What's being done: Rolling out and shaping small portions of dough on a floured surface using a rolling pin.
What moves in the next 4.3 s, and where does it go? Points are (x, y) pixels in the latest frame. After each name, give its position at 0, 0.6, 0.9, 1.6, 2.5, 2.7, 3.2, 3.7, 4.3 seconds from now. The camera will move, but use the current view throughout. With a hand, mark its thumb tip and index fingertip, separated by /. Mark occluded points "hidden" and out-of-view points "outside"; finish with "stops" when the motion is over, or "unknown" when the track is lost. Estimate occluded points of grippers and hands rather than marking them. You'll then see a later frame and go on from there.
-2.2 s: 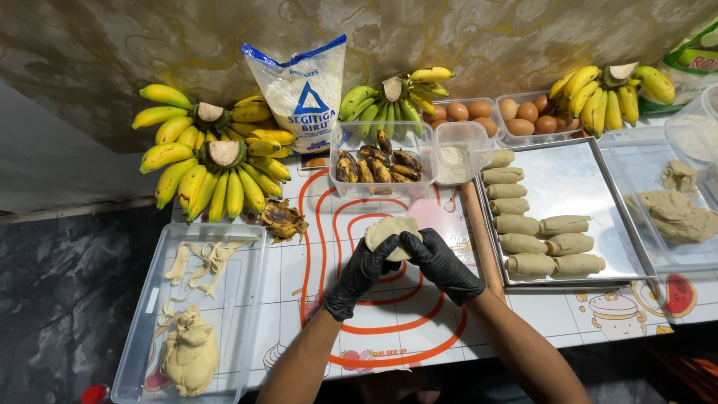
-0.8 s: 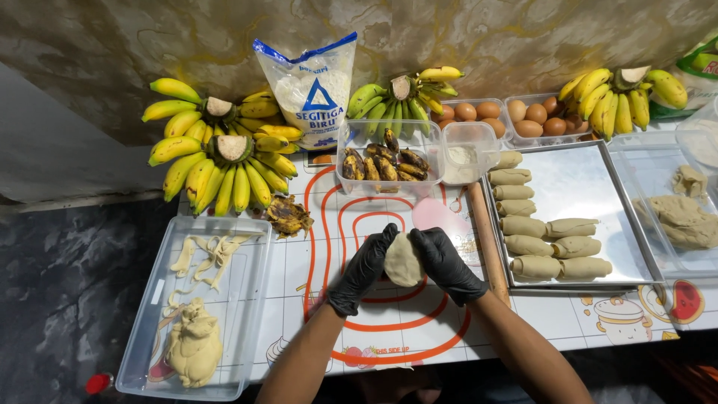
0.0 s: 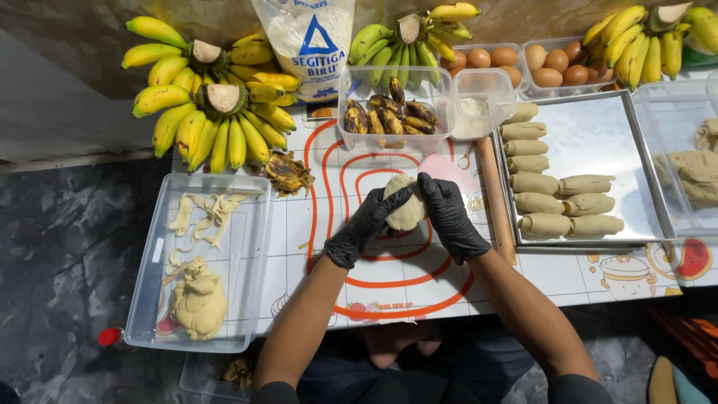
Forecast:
small portion of pale dough: (404, 202) (414, 198) (412, 204) (411, 198) (414, 197) (412, 189) (408, 192) (401, 203) (405, 216)
left hand: (418, 184)/(411, 208) (412, 175)/(417, 198) (398, 173)/(405, 197) (405, 178)/(410, 195) (400, 207)/(393, 169) (397, 182)/(405, 194) (394, 196)/(394, 174) (404, 174)/(405, 207) (403, 192)/(408, 202)
right hand: (423, 176)/(420, 202) (409, 174)/(411, 192) (402, 179)/(410, 194) (407, 175)/(408, 184) (397, 175)/(402, 182) (394, 169)/(400, 178) (399, 185)/(400, 178) (415, 198)/(411, 184) (411, 201)/(405, 203)

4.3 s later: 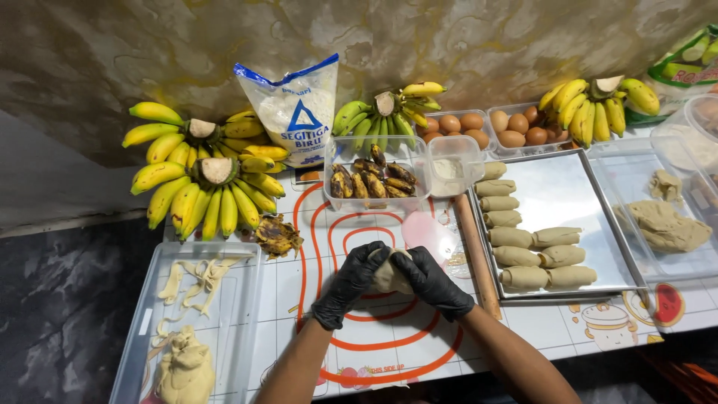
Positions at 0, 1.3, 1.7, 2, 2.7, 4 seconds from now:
small portion of pale dough: (390, 273) (390, 269) (375, 266) (376, 265) (381, 295) (381, 295)
wooden rolling pin: (477, 255) (477, 255) (477, 255) (475, 246) (420, 263) (377, 278)
left hand: (387, 250)/(393, 259) (394, 247)/(393, 248) (377, 245)/(364, 232) (409, 301)/(385, 259) (395, 307)/(364, 267) (378, 279)/(355, 242)
right hand: (395, 258)/(390, 259) (402, 233)/(414, 239) (451, 266)/(473, 258) (462, 276)/(471, 265) (446, 299)/(433, 262) (384, 265)/(400, 227)

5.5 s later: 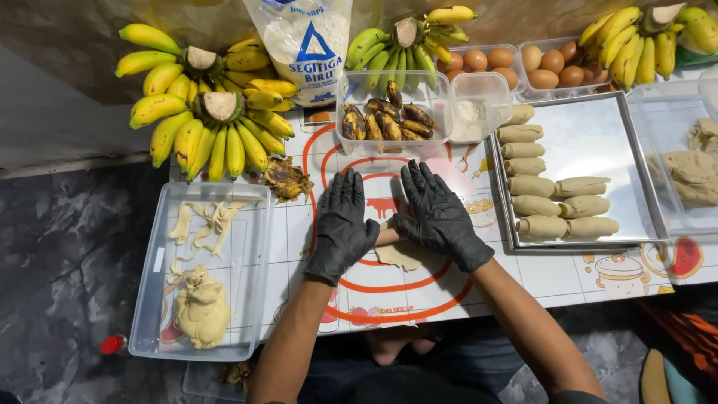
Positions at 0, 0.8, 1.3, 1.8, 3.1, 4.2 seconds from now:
wooden rolling pin: (388, 235) (393, 261) (390, 248) (393, 252) (398, 251) (402, 270)
left hand: (373, 224)/(359, 176) (390, 265)/(369, 216) (378, 237)/(364, 189) (384, 237)/(365, 196) (387, 236)/(368, 191) (390, 271)/(369, 222)
right hand: (401, 226)/(404, 171) (411, 256)/(418, 210) (398, 235)/(406, 189) (407, 232)/(410, 196) (410, 235)/(426, 198) (415, 267)/(429, 223)

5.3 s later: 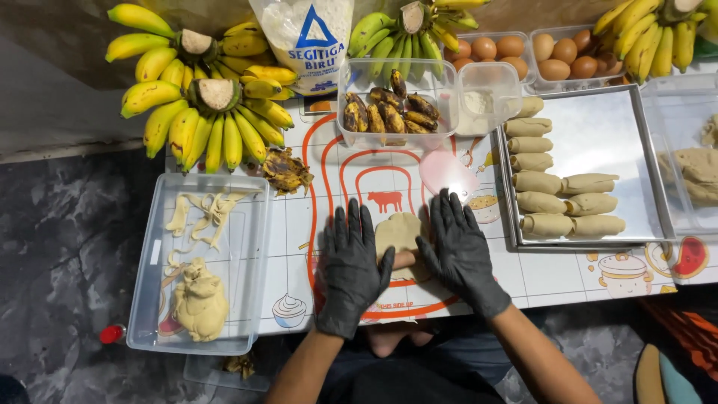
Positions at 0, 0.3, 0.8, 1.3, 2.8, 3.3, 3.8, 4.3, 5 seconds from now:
wooden rolling pin: (403, 259) (396, 233) (404, 256) (392, 217) (401, 253) (391, 228) (402, 268) (393, 212) (397, 215)
left hand: (393, 250)/(367, 206) (382, 197)/(354, 154) (392, 242)/(375, 197) (366, 160)/(355, 124) (387, 242)/(375, 202) (385, 201)/(367, 157) (398, 285)/(376, 239) (374, 162)/(352, 127) (385, 175)/(359, 139)
right hand: (415, 240)/(431, 199) (409, 199)/(423, 160) (417, 244)/(440, 199) (418, 165)/(437, 147) (413, 260)/(438, 213) (399, 212)/(421, 172) (415, 298)/(434, 252) (414, 172)/(448, 132) (412, 187)/(451, 150)

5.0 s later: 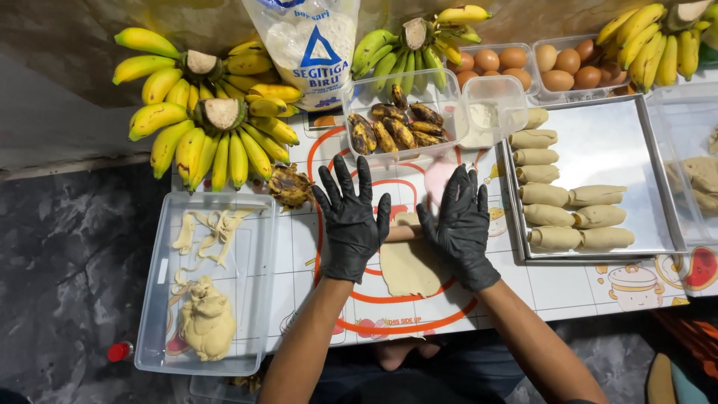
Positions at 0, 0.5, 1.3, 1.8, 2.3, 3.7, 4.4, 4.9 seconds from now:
small portion of pale dough: (409, 256) (409, 256) (409, 256) (409, 256) (409, 256) (407, 260) (420, 244) (395, 220)
wooden rolling pin: (402, 233) (397, 230) (408, 244) (404, 232) (417, 275) (472, 232) (489, 231) (483, 228)
left hand: (390, 194)/(363, 158) (389, 195)/(355, 157) (411, 242)/(372, 199) (401, 215)/(368, 173) (427, 314)/(388, 261) (404, 225)/(398, 225) (429, 229)/(432, 222) (397, 254)/(404, 253)
right hand: (417, 205)/(455, 167) (407, 217)/(447, 177) (414, 239)/(431, 195) (410, 211)/(432, 168) (429, 304)/(450, 255) (487, 271)/(478, 257) (495, 270)/(486, 260) (489, 264)/(484, 253)

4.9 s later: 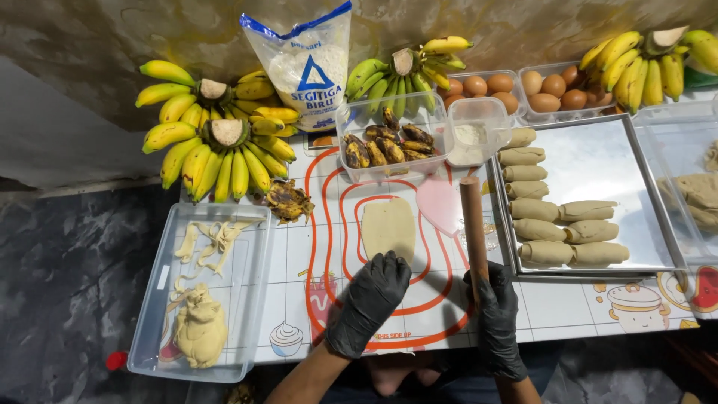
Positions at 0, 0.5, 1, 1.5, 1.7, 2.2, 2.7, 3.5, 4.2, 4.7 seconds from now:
wooden rolling pin: (476, 241) (395, 236) (390, 240) (388, 246) (387, 251) (382, 245) (382, 252) (486, 238) (491, 252) (491, 252)
left hand: (388, 264)/(395, 264) (402, 282)/(389, 262) (376, 221)/(359, 184) (375, 234)/(355, 198) (378, 246)/(357, 206) (375, 234)/(356, 194) (392, 274)/(371, 207) (405, 282)/(388, 227) (391, 275)/(369, 216) (389, 275)/(368, 216)
right hand: (481, 278)/(478, 268) (421, 255)/(413, 232) (409, 222)/(413, 203) (404, 230)/(409, 195) (404, 240)/(410, 203) (395, 231)/(403, 192) (404, 258)/(408, 246) (492, 279)/(492, 240) (482, 136)/(483, 126) (466, 129)/(467, 125)

